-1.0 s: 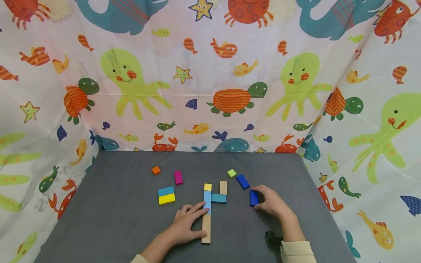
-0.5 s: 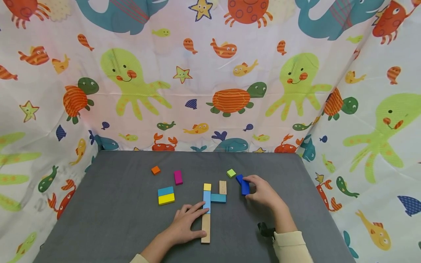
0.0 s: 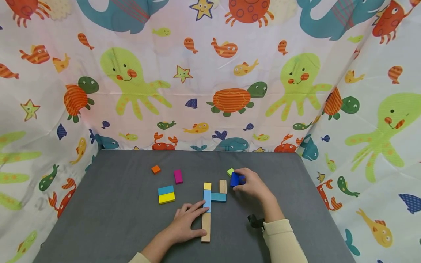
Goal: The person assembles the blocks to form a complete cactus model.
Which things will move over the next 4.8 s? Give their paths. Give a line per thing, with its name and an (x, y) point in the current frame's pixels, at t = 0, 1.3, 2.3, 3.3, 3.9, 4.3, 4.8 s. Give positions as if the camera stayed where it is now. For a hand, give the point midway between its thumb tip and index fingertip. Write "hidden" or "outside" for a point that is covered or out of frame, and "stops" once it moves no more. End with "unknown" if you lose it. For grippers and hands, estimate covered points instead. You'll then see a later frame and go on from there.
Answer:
dark blue rectangular block: (235, 180) (223, 173) stops
left hand: (211, 218) (211, 218) (212, 217) (211, 218) (211, 218) (210, 213) (174, 190)
right hand: (235, 178) (223, 171) (224, 170) (225, 166) (221, 184) (221, 185) unknown

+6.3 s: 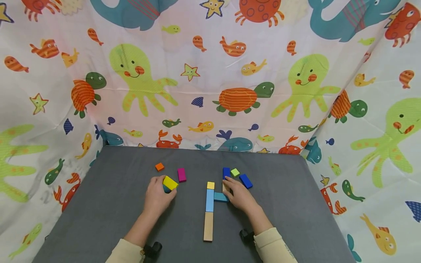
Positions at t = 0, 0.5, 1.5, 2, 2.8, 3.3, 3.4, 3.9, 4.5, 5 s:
yellow rectangular block: (170, 183) (188, 173) (211, 172) stops
left hand: (172, 182) (191, 172) (214, 171) (215, 173) (214, 175) (215, 186) (215, 192) (216, 202) stops
right hand: (225, 185) (225, 185) (225, 185) (225, 185) (225, 185) (225, 185) (225, 185) (225, 185) (228, 182) (244, 179)

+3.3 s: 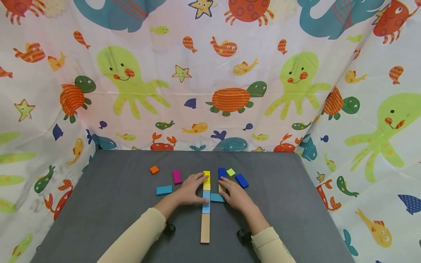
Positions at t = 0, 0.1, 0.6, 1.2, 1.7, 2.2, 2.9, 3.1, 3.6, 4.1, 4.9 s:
dark blue rectangular block: (241, 180) (241, 180) (241, 180) (241, 180) (241, 181) (241, 182) (234, 173) (232, 172) (224, 166) (216, 162) (206, 164)
left hand: (211, 188) (211, 193) (212, 204) stops
right hand: (220, 186) (220, 186) (220, 186) (223, 183) (240, 179) (241, 181) (234, 172) (231, 170) (224, 164) (216, 160) (207, 162)

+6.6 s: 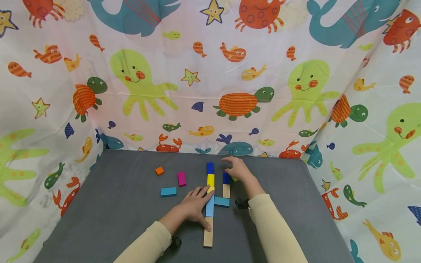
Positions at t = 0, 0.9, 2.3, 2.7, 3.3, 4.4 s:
small lime green block: (235, 179) (235, 177) (220, 157) (215, 156) (209, 158) (209, 160)
right hand: (225, 164) (235, 178) (220, 156) (215, 155) (211, 157) (211, 158)

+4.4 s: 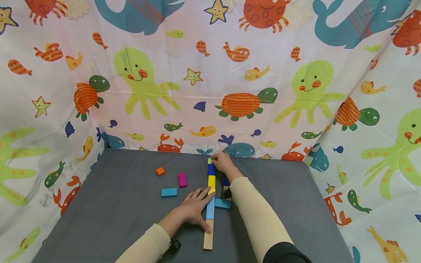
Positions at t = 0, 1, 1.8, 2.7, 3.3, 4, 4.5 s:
teal rectangular block: (168, 193) (168, 193) (168, 193) (172, 192) (192, 193) (202, 189) (200, 189)
right hand: (213, 159) (219, 161) (226, 192) stops

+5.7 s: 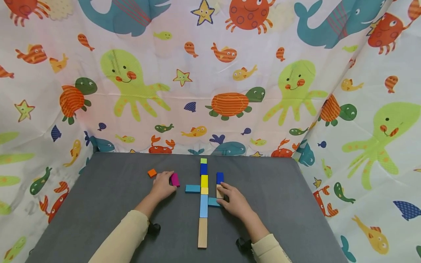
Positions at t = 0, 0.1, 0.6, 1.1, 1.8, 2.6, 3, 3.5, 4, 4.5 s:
magenta rectangular block: (175, 180) (175, 179) (180, 176) (187, 175) (189, 178) stops
small orange block: (152, 173) (152, 173) (152, 173) (152, 173) (152, 173) (152, 173) (152, 173) (153, 173) (153, 172) (164, 167)
left hand: (177, 178) (177, 179) (182, 175) (188, 173) (191, 178) (190, 175) (176, 166) (157, 171) (156, 172) (167, 167)

